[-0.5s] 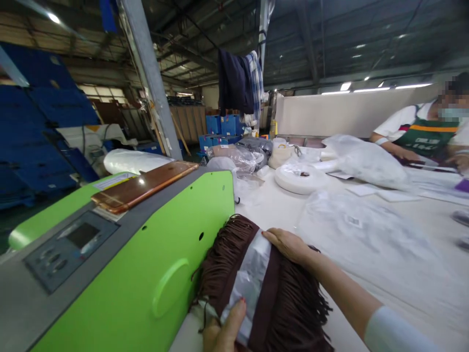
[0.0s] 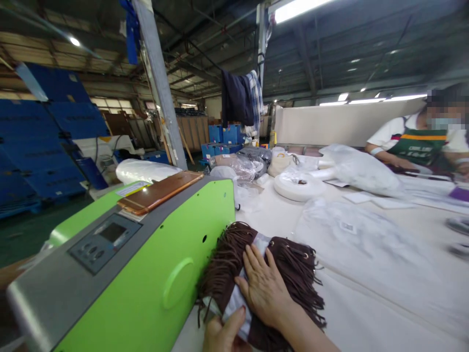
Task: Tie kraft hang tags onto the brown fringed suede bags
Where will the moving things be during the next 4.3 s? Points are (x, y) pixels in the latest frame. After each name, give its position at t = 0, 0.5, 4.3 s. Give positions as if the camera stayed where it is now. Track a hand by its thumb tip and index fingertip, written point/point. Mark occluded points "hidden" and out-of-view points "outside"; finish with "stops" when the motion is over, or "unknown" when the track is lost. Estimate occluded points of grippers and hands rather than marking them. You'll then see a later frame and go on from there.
right hand: (233, 281)/(240, 256) (253, 263)/(252, 241) outside

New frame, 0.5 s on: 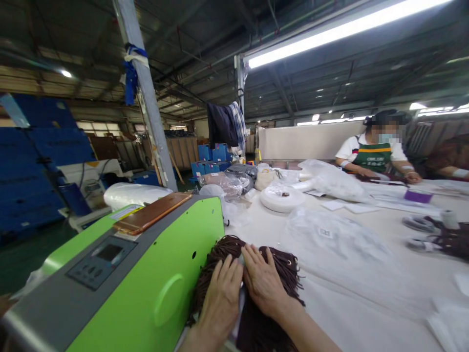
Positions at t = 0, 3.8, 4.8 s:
brown fringed suede bucket bag: (451, 240) outside outside
right hand: (241, 272)/(241, 252) outside unknown

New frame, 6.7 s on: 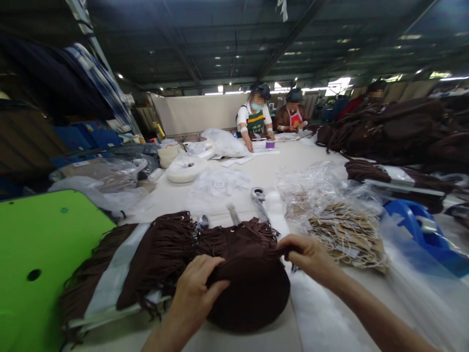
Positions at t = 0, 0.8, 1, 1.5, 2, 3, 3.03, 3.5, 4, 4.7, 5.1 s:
brown fringed suede bucket bag: (244, 274) (241, 275) (238, 275) (238, 274) (239, 271) (236, 273) stops
left hand: (224, 277)/(225, 264) (196, 311)/(208, 286) (187, 320)/(206, 287) (206, 298)/(210, 284) (201, 294)/(203, 298) (226, 298)/(244, 286) (228, 297)/(243, 292) (231, 310)/(234, 310) (234, 315)/(244, 306) (220, 299)/(224, 295) (213, 320)/(223, 297)
right hand: (289, 258)/(274, 253) (276, 291)/(277, 282) (273, 287)/(272, 277) (271, 284)/(270, 268) (273, 286)/(270, 278) (272, 287)/(265, 292) (272, 288)/(266, 293) (277, 287)/(277, 294) (266, 302)/(250, 290) (255, 301)/(240, 284) (257, 300)/(239, 286)

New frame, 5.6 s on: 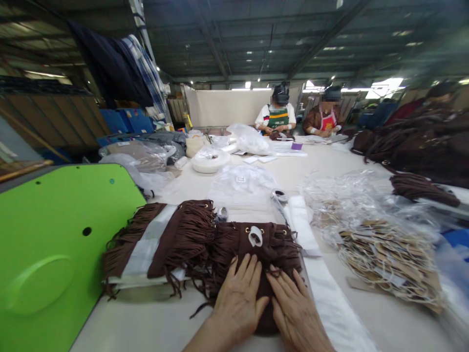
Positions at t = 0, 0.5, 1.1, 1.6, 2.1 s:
right hand: (278, 297)/(264, 272) (279, 267)/(265, 253) (279, 232)/(271, 229) (275, 263)/(265, 248) (254, 222)/(253, 221)

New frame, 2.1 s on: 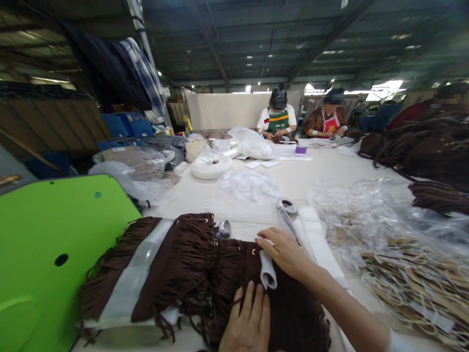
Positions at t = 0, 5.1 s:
brown fringed suede bucket bag: (267, 296) (246, 272)
right hand: (261, 242)/(260, 241) (270, 288)/(268, 290)

